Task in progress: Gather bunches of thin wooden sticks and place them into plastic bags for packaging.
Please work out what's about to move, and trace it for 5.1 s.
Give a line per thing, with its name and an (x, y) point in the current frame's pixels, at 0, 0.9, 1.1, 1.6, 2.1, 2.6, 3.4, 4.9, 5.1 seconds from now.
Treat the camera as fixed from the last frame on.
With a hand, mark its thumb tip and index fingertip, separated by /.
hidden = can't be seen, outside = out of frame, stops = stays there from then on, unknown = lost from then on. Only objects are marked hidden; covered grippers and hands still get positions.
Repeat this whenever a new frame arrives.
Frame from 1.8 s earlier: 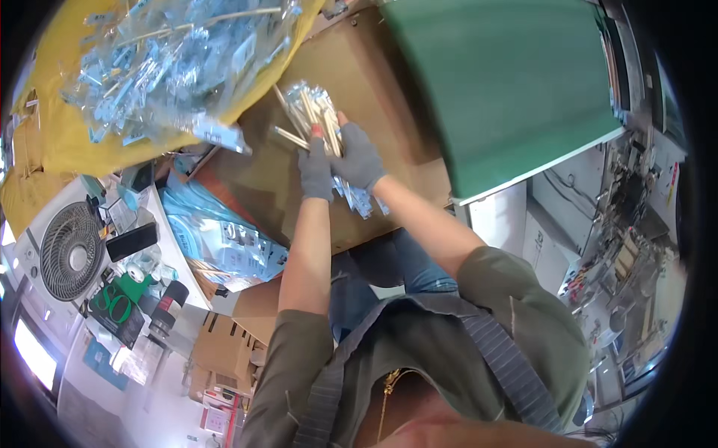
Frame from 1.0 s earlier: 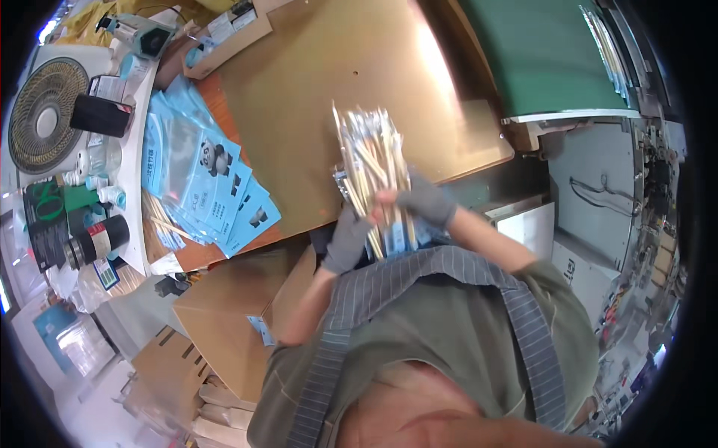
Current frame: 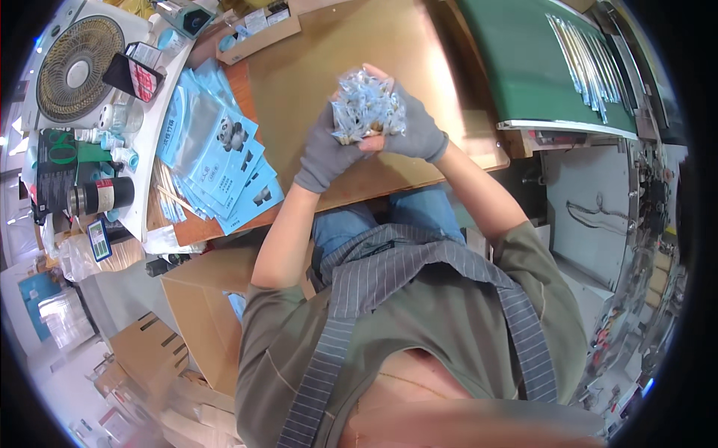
bunch of wrapped wooden sticks: (367, 109) (370, 250) (375, 259) (381, 244) (390, 242) (399, 241) (405, 236) (359, 118) (283, 277)
blue panda-print plastic bag: (211, 141) (211, 141) (211, 141) (214, 151) (267, 136) (302, 164) (309, 174) (291, 98) (248, 213)
left hand: (376, 143)/(357, 96) (350, 231)/(381, 199) (320, 201)/(324, 182) (217, 168)/(214, 173) (275, 138)/(271, 134) (351, 157)/(353, 151) (361, 175)/(361, 163) (191, 137)/(187, 135) (199, 214)/(266, 204)
right hand: (364, 147)/(361, 74) (327, 200)/(306, 181) (345, 206)/(343, 211) (350, 180)/(346, 185) (352, 187)/(320, 160) (371, 187)/(352, 170) (386, 183)/(364, 174) outside/(284, 4) (183, 246)/(171, 235)

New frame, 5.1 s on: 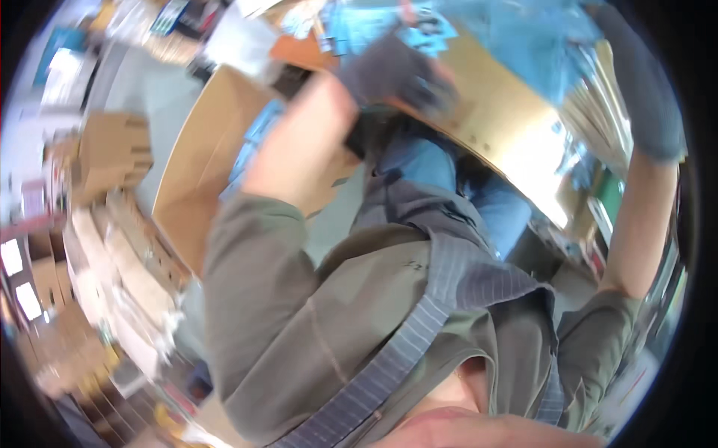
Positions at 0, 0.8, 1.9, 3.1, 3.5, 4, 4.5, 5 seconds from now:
bunch of wrapped wooden sticks: (589, 101) (254, 155) hidden hidden hidden hidden hidden hidden
blue panda-print plastic bag: (538, 56) (247, 157) hidden hidden hidden hidden hidden hidden
bunch of wrapped wooden sticks: hidden hidden (549, 105) (542, 105) (535, 105) (540, 110) (560, 88) (512, 183)
left hand: (415, 20)/(462, 73) (240, 186)/(245, 189) (535, 98)/(532, 79) (499, 83)/(493, 64) (517, 80)/(515, 73) (559, 77)/(554, 90) (566, 109)/(568, 73) (499, 141)/(493, 142)
right hand: (561, 18)/(540, 2) (446, 128)/(431, 98) (578, 148)/(588, 149) (650, 254)/(650, 272) (616, 161)/(628, 163) (554, 88)/(563, 102) (572, 101)/(588, 72) (538, 125)/(525, 124)

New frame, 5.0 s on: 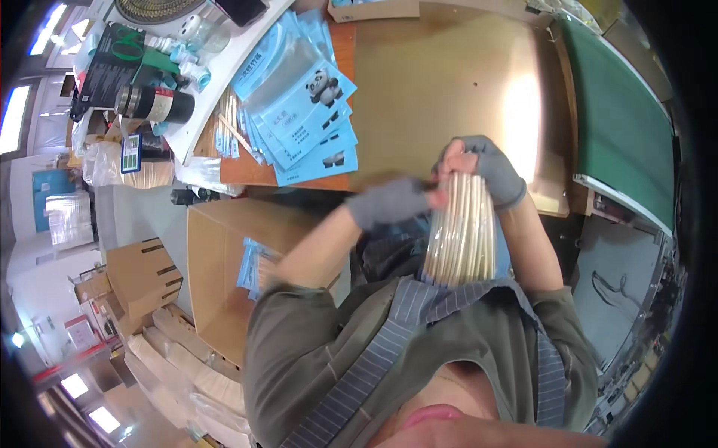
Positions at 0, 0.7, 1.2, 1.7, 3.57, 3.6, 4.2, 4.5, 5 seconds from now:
bunch of wrapped wooden sticks: (460, 224) (447, 239) (450, 233) (459, 246) (219, 270) (215, 262) hidden hidden hidden
blue panda-print plastic bag: (294, 95) (326, 115) (377, 135) (408, 124) (233, 297) (229, 291) hidden hidden hidden
left hand: (432, 189)/(433, 183) (369, 128)/(357, 129) (435, 161)/(440, 145) (450, 207)/(475, 195) (220, 305)/(223, 287) (214, 305)/(221, 292) (248, 202)/(249, 194) (420, 180)/(395, 150) (426, 187)/(408, 144)
right hand: (456, 162)/(444, 166) (435, 173)/(407, 150) (443, 158)/(433, 155) (473, 142)/(451, 130) (319, 339)/(261, 304) (337, 319)/(281, 270) (418, 316)/(420, 316) outside (524, 414)/(531, 406)

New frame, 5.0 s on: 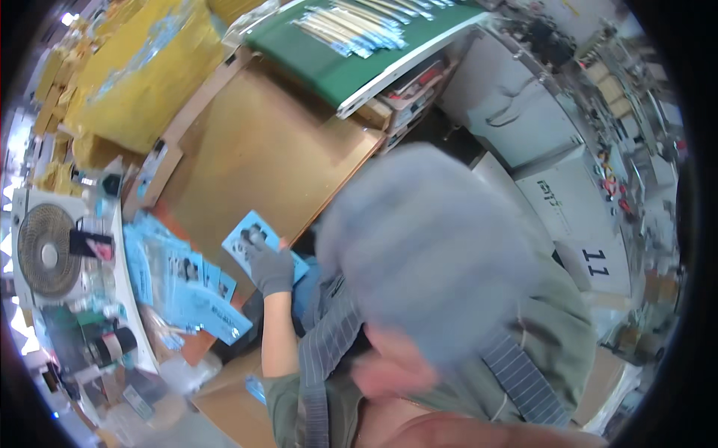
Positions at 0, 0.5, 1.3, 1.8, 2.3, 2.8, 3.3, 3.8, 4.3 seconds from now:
blue panda-print plastic bag: (241, 280) (245, 256) (289, 284) (286, 257) (151, 120) (163, 186) (191, 162) stops
bunch of wrapped wooden sticks: hidden hidden (292, 105) (292, 105) (292, 105) (292, 105) (293, 101) (271, 125) (257, 162)
left hand: (294, 233)/(252, 221) (276, 269)/(268, 257) (272, 277)/(279, 268) (247, 251)/(256, 268) (165, 294)/(169, 278) (167, 248)/(162, 240) (247, 215)/(230, 203) (269, 128)/(264, 123) (253, 167)/(232, 167)
right hand: (372, 327)/(406, 306) (281, 233)/(273, 227) (249, 290)/(235, 265) (285, 252)/(290, 240) (200, 230)/(181, 215) (197, 229)/(169, 199) (264, 111)/(270, 93) (265, 128)/(271, 119) (261, 152)/(264, 129)

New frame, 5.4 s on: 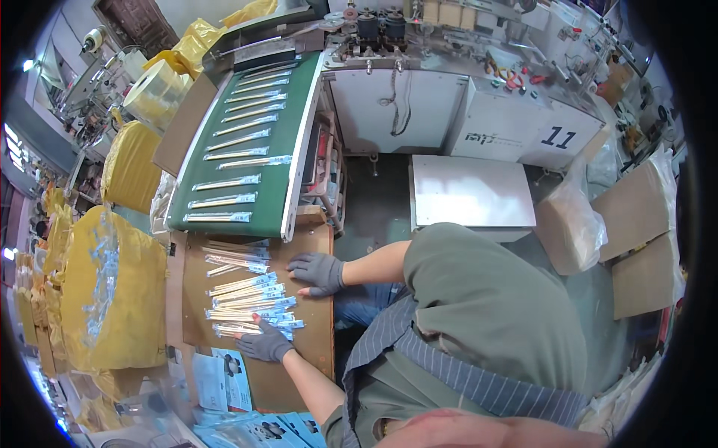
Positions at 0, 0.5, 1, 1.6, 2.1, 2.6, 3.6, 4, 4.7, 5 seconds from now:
bunch of wrapped wooden sticks: hidden (253, 305) (253, 307) (254, 311) (254, 308) (243, 297) (255, 305) (220, 329) (337, 341) (338, 343)
right hand: (303, 292)/(292, 275) (303, 292)/(294, 274) (304, 293)/(294, 274) (299, 290)/(284, 279) (269, 106)/(278, 85) (242, 269)/(225, 255) (232, 308)/(240, 302) (237, 339)/(200, 310) (287, 343)/(292, 349) (286, 345)/(280, 354)

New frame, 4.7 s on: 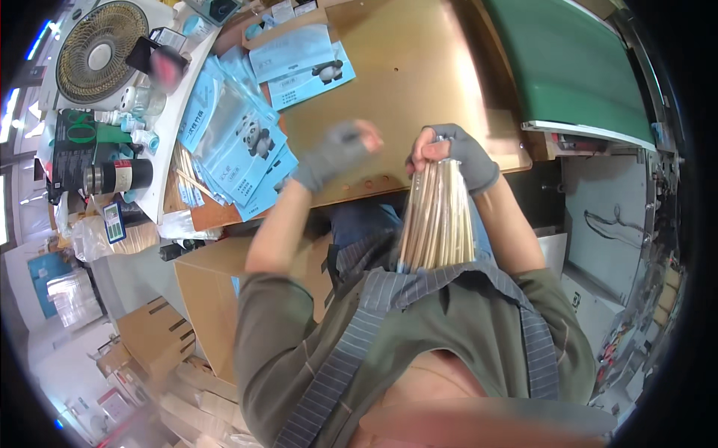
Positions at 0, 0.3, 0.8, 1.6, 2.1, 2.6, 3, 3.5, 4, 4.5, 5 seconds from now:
blue panda-print plastic bag: (301, 64) (304, 69) (341, 104) (370, 186) (354, 88) (352, 108) (282, 299) (261, 353) hidden hidden hidden
bunch of wrapped wooden sticks: (438, 213) (433, 213) (416, 218) (409, 217) (375, 93) (355, 121) (266, 262) (261, 348) hidden hidden hidden
left hand: (367, 149)/(368, 126) (319, 106)/(312, 106) (372, 145)/(366, 155) (402, 208)/(386, 215) (286, 92)/(268, 103) (288, 125)/(280, 113) (252, 294)/(270, 267) (278, 348)/(277, 353) (272, 208)/(266, 191) (376, 126)/(353, 103) (329, 141)/(321, 128)
right hand: (427, 154)/(415, 159) (420, 151)/(398, 142) (390, 154)/(374, 150) (431, 200)/(446, 195) (428, 27)/(423, 27) (409, 61)/(398, 62) (305, 372)/(265, 373) (389, 171)/(363, 136) (436, 170)/(437, 153) (481, 177)/(488, 161) (477, 169)/(491, 139)

